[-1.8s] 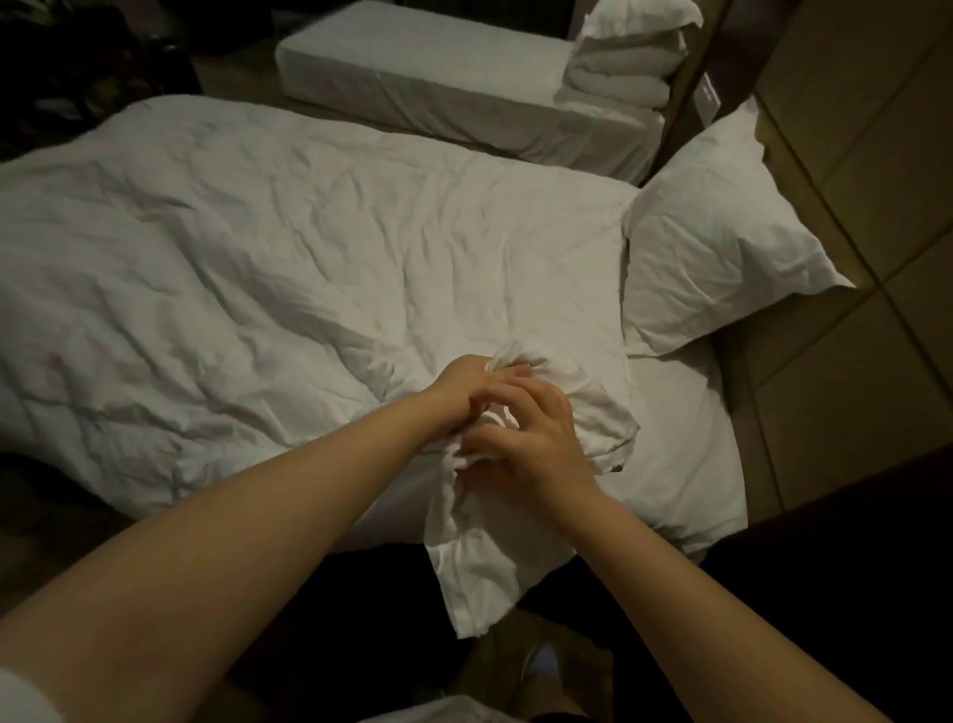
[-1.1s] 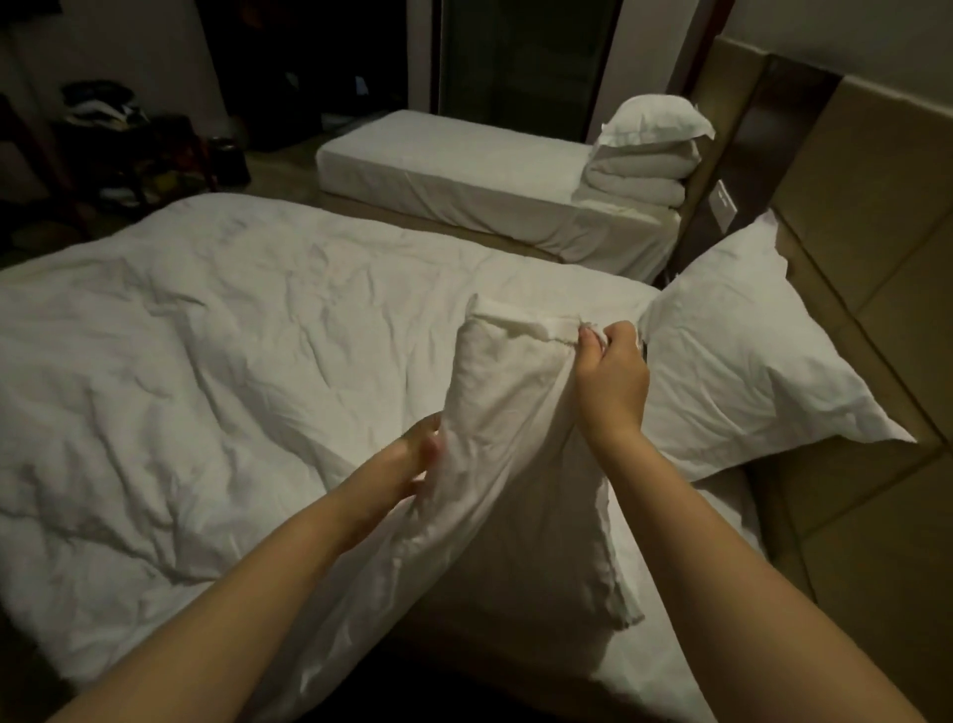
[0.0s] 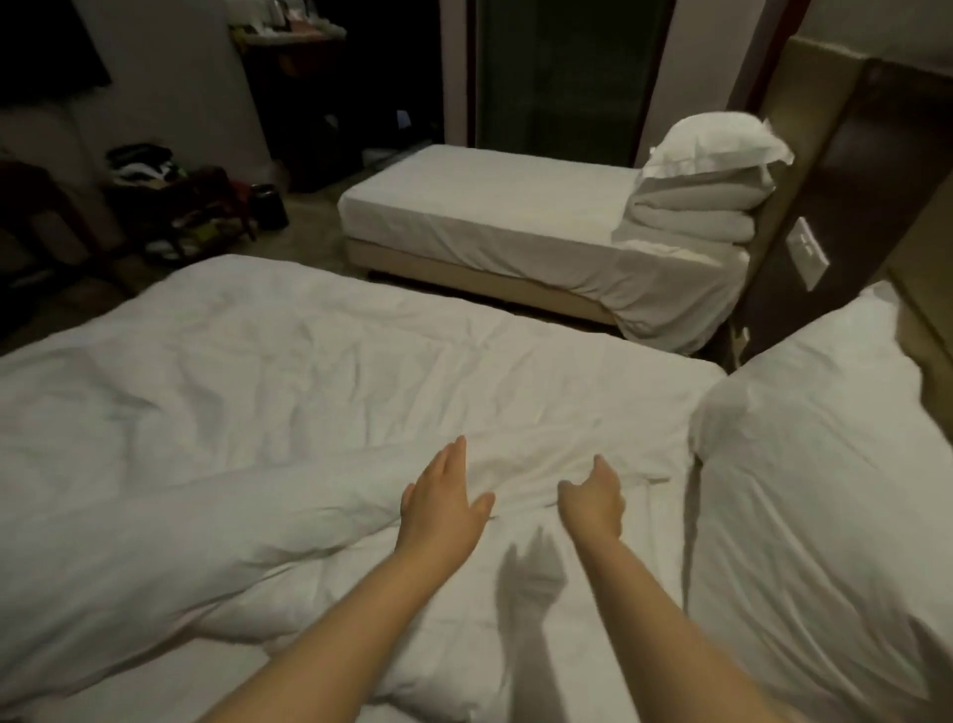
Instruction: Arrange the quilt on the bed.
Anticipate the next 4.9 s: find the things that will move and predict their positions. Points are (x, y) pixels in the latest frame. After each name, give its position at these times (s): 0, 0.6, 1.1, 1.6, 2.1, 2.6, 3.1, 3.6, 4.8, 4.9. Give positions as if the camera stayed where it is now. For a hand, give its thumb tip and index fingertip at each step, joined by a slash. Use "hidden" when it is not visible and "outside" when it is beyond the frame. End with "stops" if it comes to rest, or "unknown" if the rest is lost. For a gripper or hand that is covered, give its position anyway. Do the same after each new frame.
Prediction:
white quilt: (335, 432) (284, 439) (284, 439) (233, 456) (186, 459) (145, 468) (138, 472) (84, 465) (18, 313) (18, 313)
left hand: (489, 483)/(455, 427) outside (12, 592)/(15, 514) (46, 587)/(93, 523) outside outside outside outside (120, 281)/(131, 257) (89, 299)/(105, 272)
right hand: (568, 481)/(598, 458) (109, 567)/(161, 503) (44, 576)/(88, 495) (75, 582)/(114, 553) outside/(12, 613) outside outside/(28, 683) outside (111, 310)/(146, 284) (83, 318)/(116, 291)

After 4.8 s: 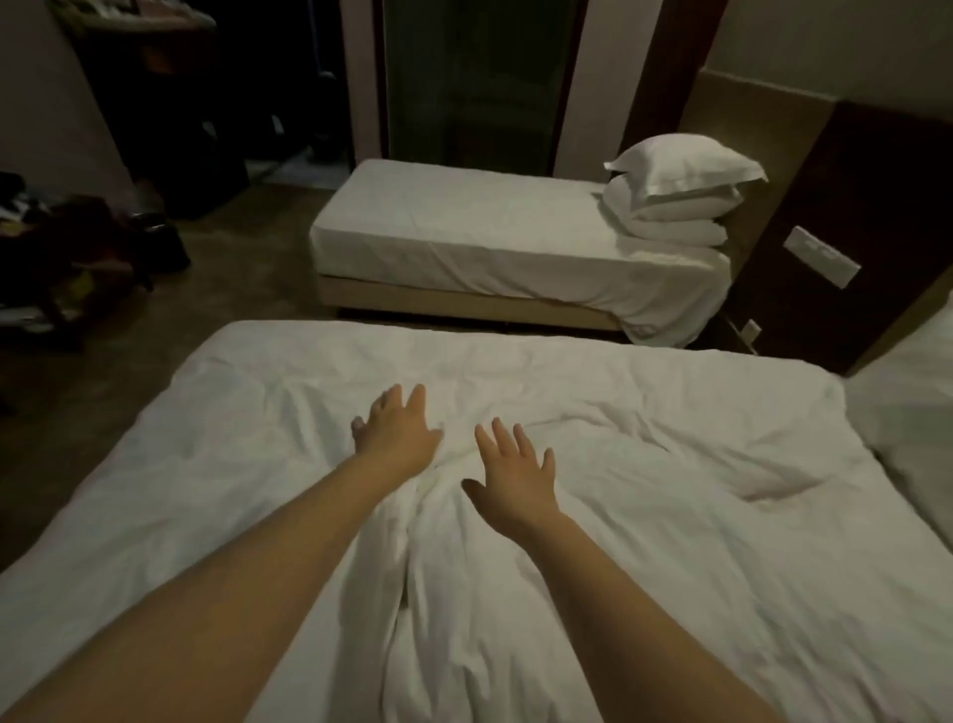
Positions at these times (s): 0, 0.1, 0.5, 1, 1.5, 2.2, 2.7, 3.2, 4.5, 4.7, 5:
white quilt: (469, 514) (469, 514) (469, 514) (469, 514) (238, 712) outside outside outside (74, 390) (123, 338) (116, 308)
left hand: (440, 423)/(415, 380) (448, 465)/(426, 415) outside/(251, 703) outside outside outside outside outside outside outside (49, 243)/(50, 240)
right hand: (465, 471)/(481, 418) (455, 498)/(468, 441) outside/(400, 612) outside outside outside outside outside outside (22, 228)/(49, 234) (67, 240)/(77, 245)

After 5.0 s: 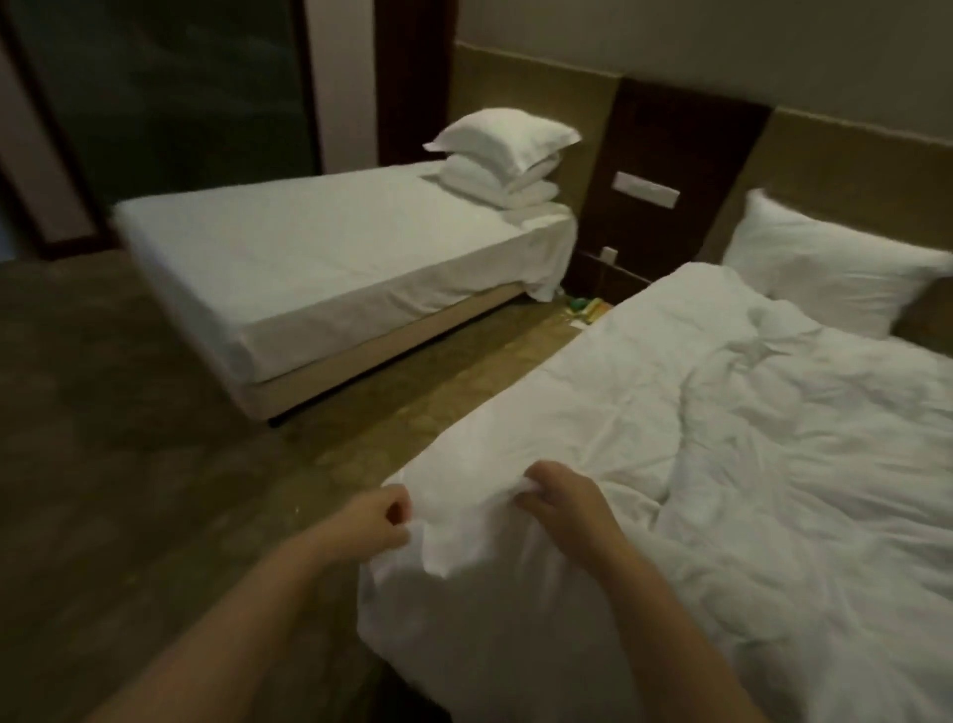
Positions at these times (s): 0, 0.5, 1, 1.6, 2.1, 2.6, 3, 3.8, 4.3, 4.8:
white quilt: (707, 499) (639, 425) (527, 385) (362, 388) (343, 434) (366, 518) (403, 568) (316, 530) (269, 436) (263, 390)
left hand: (407, 531)/(410, 525) (443, 426)/(455, 435) (371, 428)/(367, 432) (253, 481)/(262, 489) (240, 514)/(229, 510) (317, 554)/(321, 555) (369, 604)/(375, 595) (229, 590)/(238, 601) (162, 573)/(176, 580) (161, 562)/(181, 562)
right hand: (515, 490)/(522, 487) (521, 413)/(533, 420) (447, 416)/(470, 415) (245, 475)/(273, 482) (248, 521)/(255, 527) (298, 589)/(300, 594) (359, 619)/(364, 626) (194, 647)/(192, 649) (179, 588)/(183, 600) (164, 582)/(162, 596)

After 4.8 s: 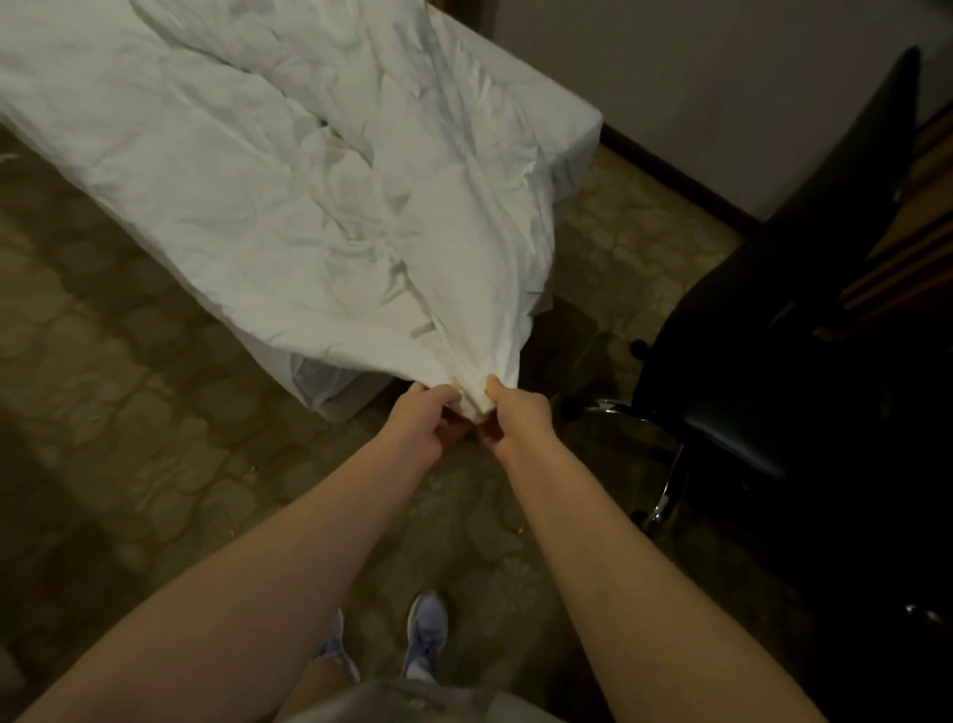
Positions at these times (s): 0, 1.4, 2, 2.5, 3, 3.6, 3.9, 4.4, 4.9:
white quilt: (343, 186) outside (165, 138) (193, 149) (326, 101) (331, 199) (327, 225) (392, 176) (414, 165)
left hand: (461, 396)/(459, 380) outside (364, 434)/(340, 417) (361, 395)/(366, 397) (409, 214)/(413, 233) (371, 443)/(389, 462) (365, 452)/(379, 466) (385, 403)/(390, 416) (396, 386)/(413, 383)
right hand: (480, 380)/(481, 396) outside (371, 419)/(387, 410) (355, 425)/(362, 413) (456, 214)/(441, 235) (406, 413)/(387, 434) (393, 443)/(370, 457) (396, 381)/(384, 405) (398, 366)/(382, 388)

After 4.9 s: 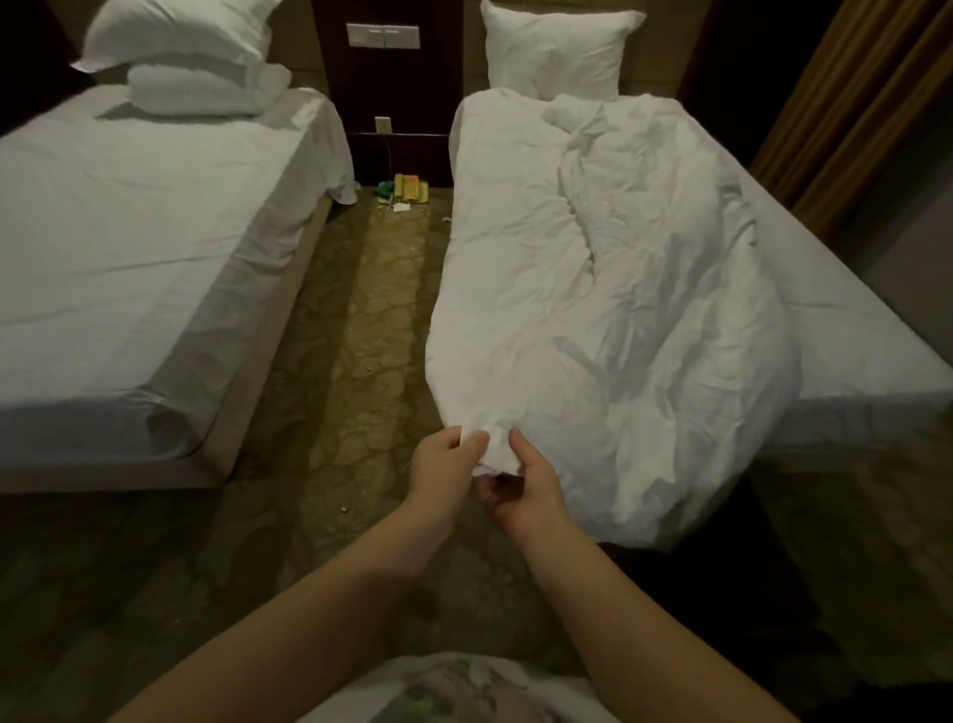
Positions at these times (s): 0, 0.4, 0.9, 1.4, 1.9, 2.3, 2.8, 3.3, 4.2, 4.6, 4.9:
white quilt: (603, 306) (584, 290) (558, 263) (565, 258) (571, 240) (587, 246) (610, 245) (609, 243) (603, 237) (602, 244) (602, 251)
left hand: (484, 436)/(497, 444) (493, 386)/(496, 399) (515, 343)/(516, 358) (548, 316)/(534, 341) (536, 304)/(523, 325) (547, 307)/(539, 319) (580, 308)/(570, 319) (596, 316)/(581, 328) (557, 274)/(552, 284) (543, 293)/(533, 299) (532, 305)/(518, 303)
right hand: (502, 430)/(484, 440) (531, 405)/(502, 402) (548, 373)/(518, 364) (568, 381)/(571, 367) (539, 358)/(544, 356) (561, 358)/(557, 359) (593, 355)/(589, 364) (623, 375)/(628, 371) (686, 413)/(676, 408) (669, 427)/(675, 438) (612, 443)/(615, 455)

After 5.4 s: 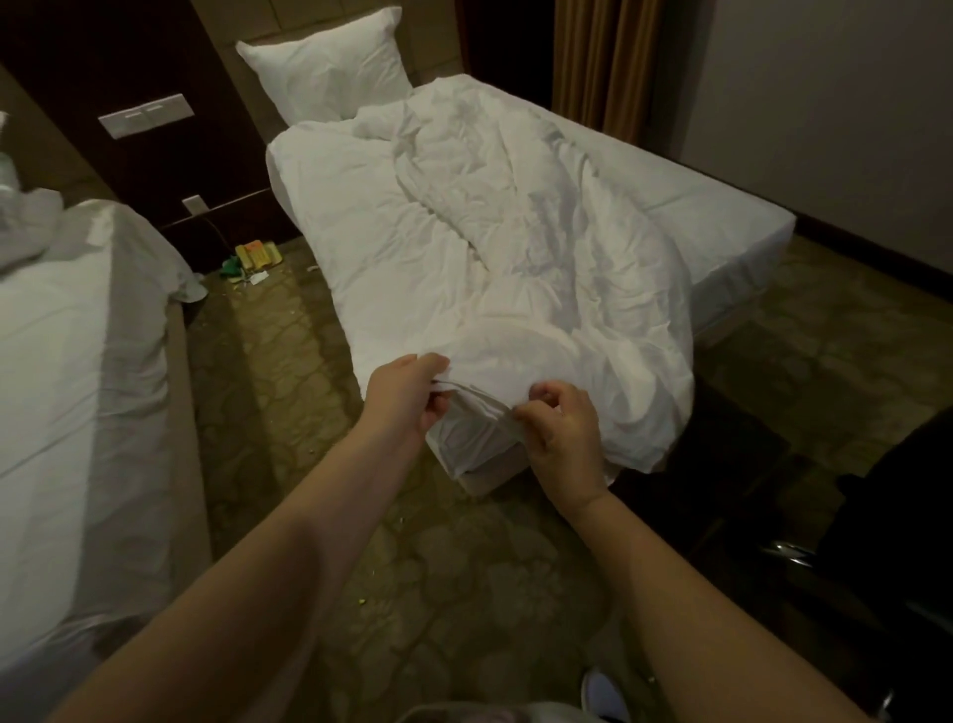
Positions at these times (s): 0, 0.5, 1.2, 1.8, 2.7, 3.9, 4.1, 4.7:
white quilt: (491, 261) (465, 255) (496, 191) (464, 125) (405, 142) (427, 171) (419, 152) (479, 124)
left hand: (449, 366)/(438, 367) (448, 354)/(433, 340) (524, 226)/(537, 215) (528, 135)/(544, 132) (474, 117)/(475, 104) (468, 114)/(484, 82) (510, 127)/(533, 91) (549, 126)/(542, 147)
right hand: (519, 417)/(516, 413) (484, 381)/(485, 381) (550, 262)/(564, 262) (525, 185)/(548, 179) (506, 180)/(523, 202) (523, 158)/(529, 193) (510, 156)/(505, 179) (539, 167)/(541, 167)

